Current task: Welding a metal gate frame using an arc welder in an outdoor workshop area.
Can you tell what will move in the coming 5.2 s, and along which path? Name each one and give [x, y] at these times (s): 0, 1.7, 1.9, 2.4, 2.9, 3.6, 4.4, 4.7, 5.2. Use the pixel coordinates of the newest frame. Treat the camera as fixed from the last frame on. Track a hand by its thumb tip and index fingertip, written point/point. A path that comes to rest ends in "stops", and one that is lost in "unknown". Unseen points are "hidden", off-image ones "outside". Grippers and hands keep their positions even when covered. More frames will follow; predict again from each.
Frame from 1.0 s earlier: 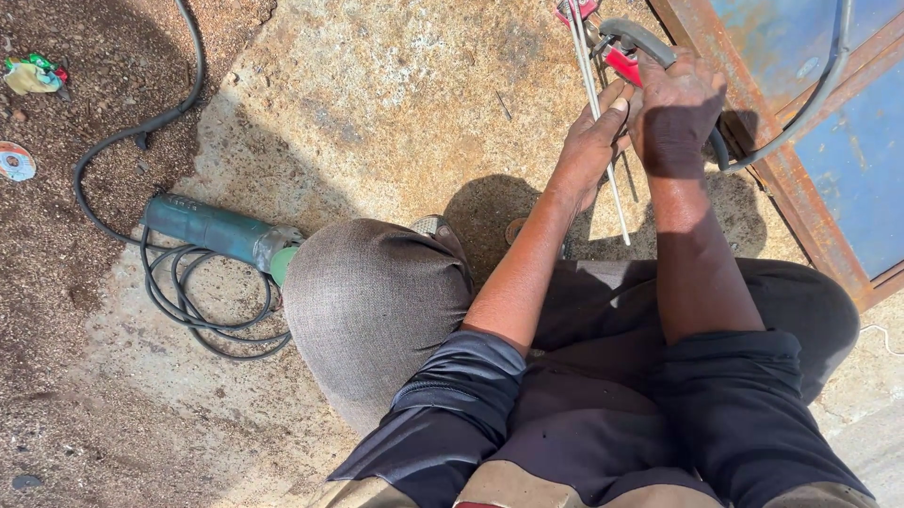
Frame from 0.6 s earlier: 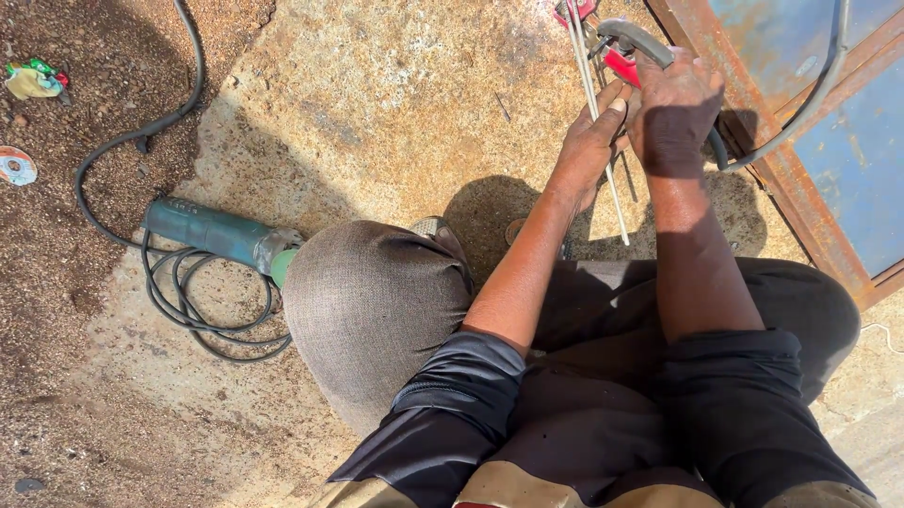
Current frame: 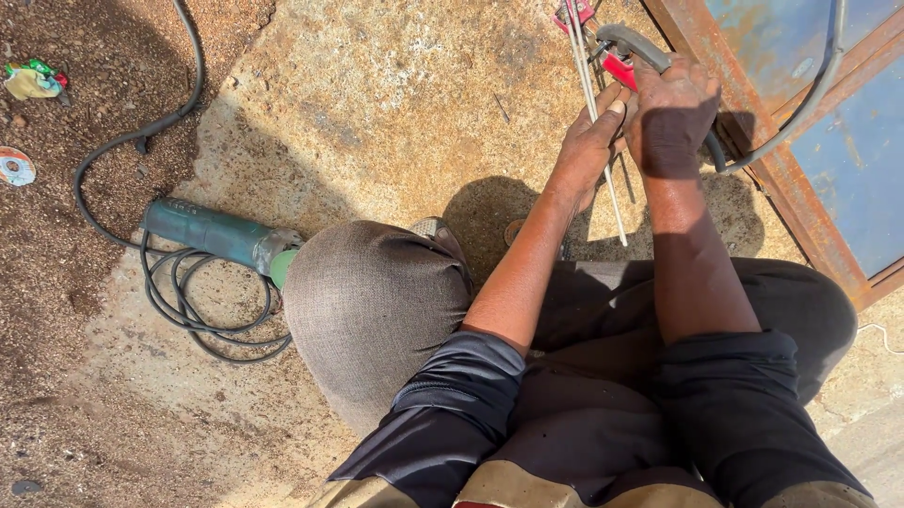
bunch of welding rods: [595, 113] [610, 177] [571, 123] [565, 111] [568, 111] stops
red electrode holder with cable: [626, 71] hidden [616, 59] [610, 44] [611, 45] [612, 47] [621, 44] stops
left hand: [617, 103]/[620, 85] [600, 112]/[609, 129] [587, 107]/[586, 87] [586, 101]/[584, 83] [588, 99]/[587, 82] stops
right hand: [645, 84]/[642, 60] [593, 179]/[590, 155] [610, 102]/[610, 71] [625, 62]/[624, 23] [619, 70]/[623, 31] [619, 69]/[627, 25] [623, 66]/[636, 20] [623, 67]/[635, 30] [628, 69]/[641, 24]

